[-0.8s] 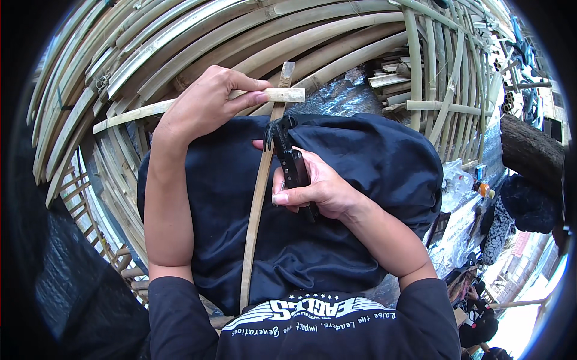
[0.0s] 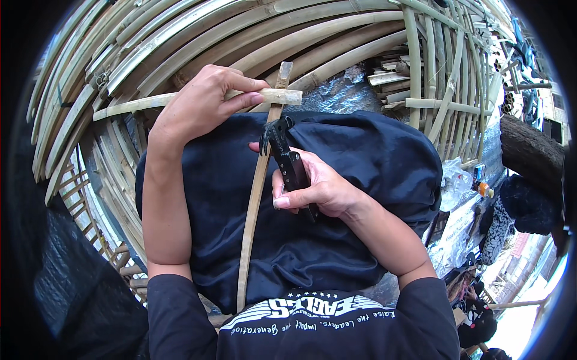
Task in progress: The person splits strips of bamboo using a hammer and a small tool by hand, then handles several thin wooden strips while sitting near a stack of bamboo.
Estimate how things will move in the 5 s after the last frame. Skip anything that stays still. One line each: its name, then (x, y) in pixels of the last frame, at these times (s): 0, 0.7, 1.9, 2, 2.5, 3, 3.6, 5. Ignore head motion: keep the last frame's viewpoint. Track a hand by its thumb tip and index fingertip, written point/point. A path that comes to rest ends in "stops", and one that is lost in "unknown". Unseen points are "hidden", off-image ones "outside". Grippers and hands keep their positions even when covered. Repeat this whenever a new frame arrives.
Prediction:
black multi-tool claw hammer: (289, 164) (293, 160) (326, 131) (325, 126) (323, 132) (335, 160) (395, 121) (395, 118)
flat bamboo strip: (198, 97) (194, 91) (223, 211) (227, 214) (246, 219) (240, 220) (264, 232) hidden
flat bamboo strip: (258, 184) (258, 188) (264, 146) (260, 143) (251, 152) (227, 138) (270, 140) hidden
small metal nail: hidden hidden hidden hidden hidden (288, 175) (312, 111) (322, 106)
left hand: (261, 100)/(265, 83) (269, 90)/(273, 74) (232, 76)/(238, 98) (251, 79)/(256, 98) (268, 115)/(276, 129) (255, 109)/(258, 124) (299, 140)/(297, 137) unknown
right hand: (278, 205)/(259, 149) (280, 202)/(259, 143) (309, 122)/(307, 99) (312, 119)/(309, 96) (307, 128)/(301, 100) (293, 172)/(300, 164) (326, 116)/(329, 109) (336, 108)/(338, 103)

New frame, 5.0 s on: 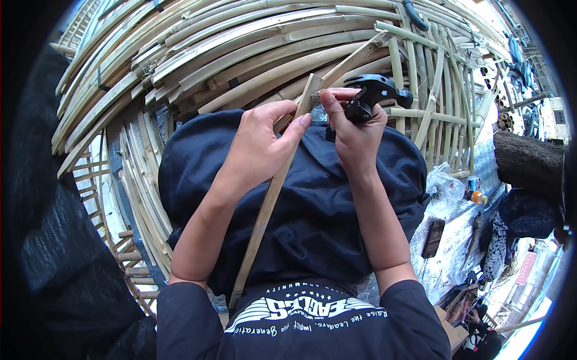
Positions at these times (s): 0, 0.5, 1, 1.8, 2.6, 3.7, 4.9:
black multi-tool claw hammer: (364, 101) (364, 101) (365, 105) (354, 102) (364, 110) (352, 105) (334, 112)
flat bamboo strip: hidden (275, 188) (277, 190) (278, 187) (273, 184) (266, 187) (258, 187)
flat bamboo strip: hidden (286, 121) (288, 121) (292, 124) (285, 126) (279, 130) (269, 135)
small metal nail: (316, 94) (317, 95) (319, 98) (318, 94) (313, 95) (301, 91) (291, 94)
right hand: (324, 95)/(326, 93) (324, 97)/(327, 96) (321, 100)/(329, 100) (318, 99)/(320, 98) (325, 116)/(350, 103) (346, 124)/(353, 108) (325, 131)/(334, 109)

